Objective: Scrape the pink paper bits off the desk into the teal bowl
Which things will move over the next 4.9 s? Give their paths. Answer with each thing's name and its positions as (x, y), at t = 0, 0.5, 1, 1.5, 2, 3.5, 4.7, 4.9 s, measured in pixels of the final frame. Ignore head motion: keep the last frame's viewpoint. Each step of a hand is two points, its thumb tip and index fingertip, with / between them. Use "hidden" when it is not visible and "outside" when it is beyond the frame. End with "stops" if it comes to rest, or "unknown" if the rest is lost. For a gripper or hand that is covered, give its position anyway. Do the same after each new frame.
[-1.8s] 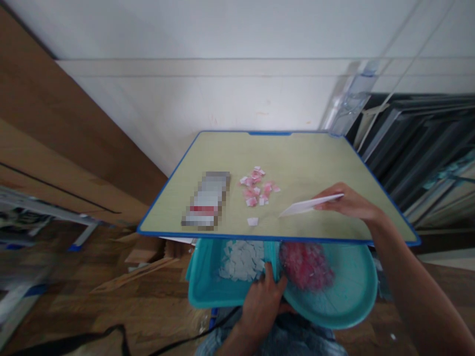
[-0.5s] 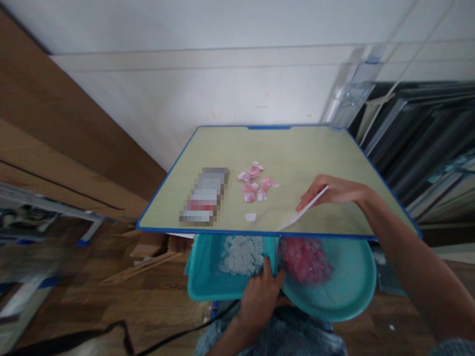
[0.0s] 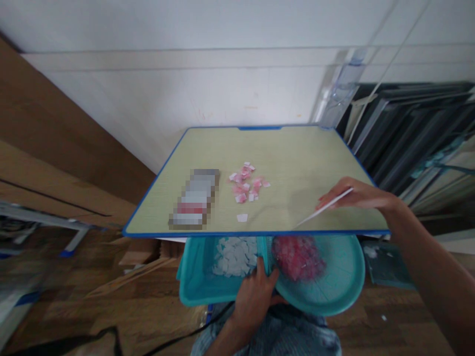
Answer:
white plastic scraper card: (323, 209) (311, 198) (318, 211) (328, 225) (321, 219) (287, 189) (293, 198) (285, 197)
right hand: (329, 206)/(322, 207) (319, 200)/(320, 200) (325, 215)/(333, 217) (334, 231)/(326, 228) (319, 226)/(310, 223) (287, 194)/(286, 194) (294, 201)/(300, 209) (288, 201)/(294, 209)

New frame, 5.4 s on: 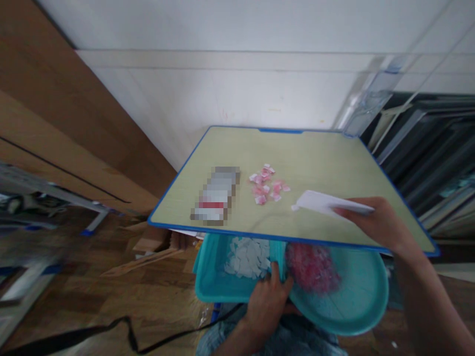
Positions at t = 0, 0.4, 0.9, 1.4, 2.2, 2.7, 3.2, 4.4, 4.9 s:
white plastic scraper card: (333, 205) (338, 220) (284, 215) (313, 201) (311, 196) (315, 196) (299, 210) (337, 200) (338, 222)
white paper scrap: (295, 208) (297, 227) (247, 234) hidden hidden hidden hidden hidden hidden
right hand: (335, 213)/(331, 215) (340, 226)/(343, 235) (286, 222)/(287, 228) (313, 208)/(310, 208) (310, 199)/(302, 197) (318, 201)/(310, 199) (306, 211)/(295, 209) (344, 204)/(348, 208) (347, 226)/(355, 230)

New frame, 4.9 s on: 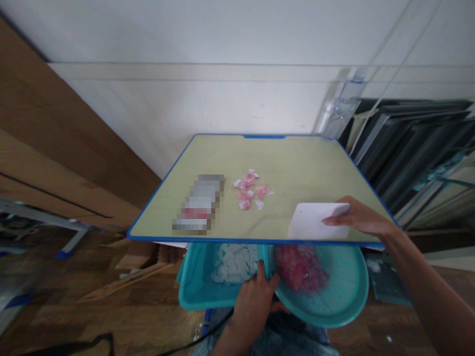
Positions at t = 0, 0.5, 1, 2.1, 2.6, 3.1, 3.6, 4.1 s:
white plastic scraper card: (318, 221) (326, 219) (294, 198) (307, 210) (274, 226) (267, 230) (275, 213) (288, 203)
white paper scrap: (260, 205) (260, 205) (267, 207) (272, 214) (240, 234) (239, 238) hidden hidden
right hand: (325, 224)/(335, 227) (327, 224)/(320, 223) (297, 200)/(296, 206) (310, 214)/(307, 217) (278, 229)/(275, 236) (271, 231)/(269, 238) (280, 215)/(283, 219) (296, 205)/(289, 204)

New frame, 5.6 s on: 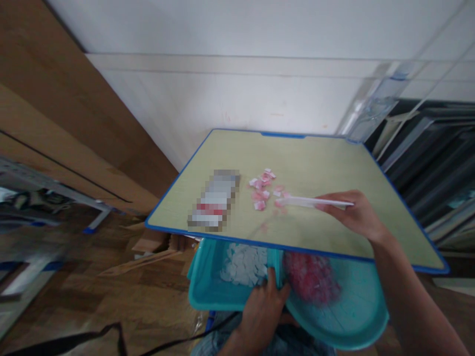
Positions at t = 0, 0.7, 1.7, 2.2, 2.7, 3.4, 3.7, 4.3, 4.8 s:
small bunch of pink paper bits: (279, 205) (280, 213) (277, 226) stops

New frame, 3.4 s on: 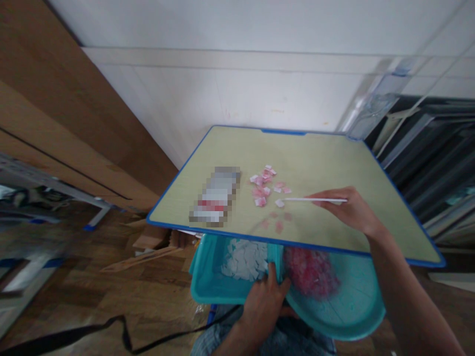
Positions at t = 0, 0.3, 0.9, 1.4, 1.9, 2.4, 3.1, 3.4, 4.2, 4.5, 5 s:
white plastic scraper card: (314, 200) (312, 201) (313, 193) (313, 194) (295, 208) (287, 223) (367, 236) (358, 209) (372, 257) stops
small bunch of pink paper bits: (277, 222) (277, 222) (277, 222) (277, 222) (277, 222) (277, 222) (277, 222) (277, 222) hidden hidden (350, 258)
right hand: (315, 203)/(307, 202) (313, 200)/(308, 200) (315, 199)/(314, 202) (316, 198)/(314, 198) (297, 212)/(288, 209) (299, 219)/(289, 225) (408, 243)/(366, 238) (364, 216)/(361, 218) (381, 265)/(360, 256) (383, 272)/(362, 259) (380, 270)/(361, 260)

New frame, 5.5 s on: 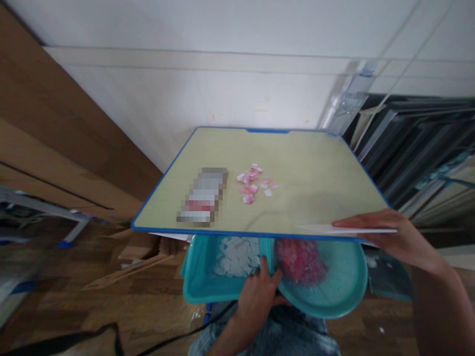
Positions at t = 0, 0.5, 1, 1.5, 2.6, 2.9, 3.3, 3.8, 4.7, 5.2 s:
white plastic scraper card: (347, 230) (302, 192) (264, 217) (260, 217) (278, 199) (277, 198) (276, 200) (278, 200) (286, 210) (281, 207)
white paper scrap: (268, 193) (268, 193) (232, 225) (228, 231) hidden hidden hidden hidden hidden hidden
pink and white paper scrap: (248, 199) (248, 199) (248, 199) (248, 199) (246, 201) (246, 200) (246, 202) (247, 203) (245, 215) (246, 213)
right hand: (352, 235)/(337, 230) (303, 196)/(297, 194) (268, 218)/(260, 219) (264, 219)/(256, 220) (278, 203)/(270, 203) (278, 202)/(270, 202) (278, 201)/(271, 203) (280, 203)/(273, 204) (286, 213)/(279, 213) (282, 210)/(277, 211)

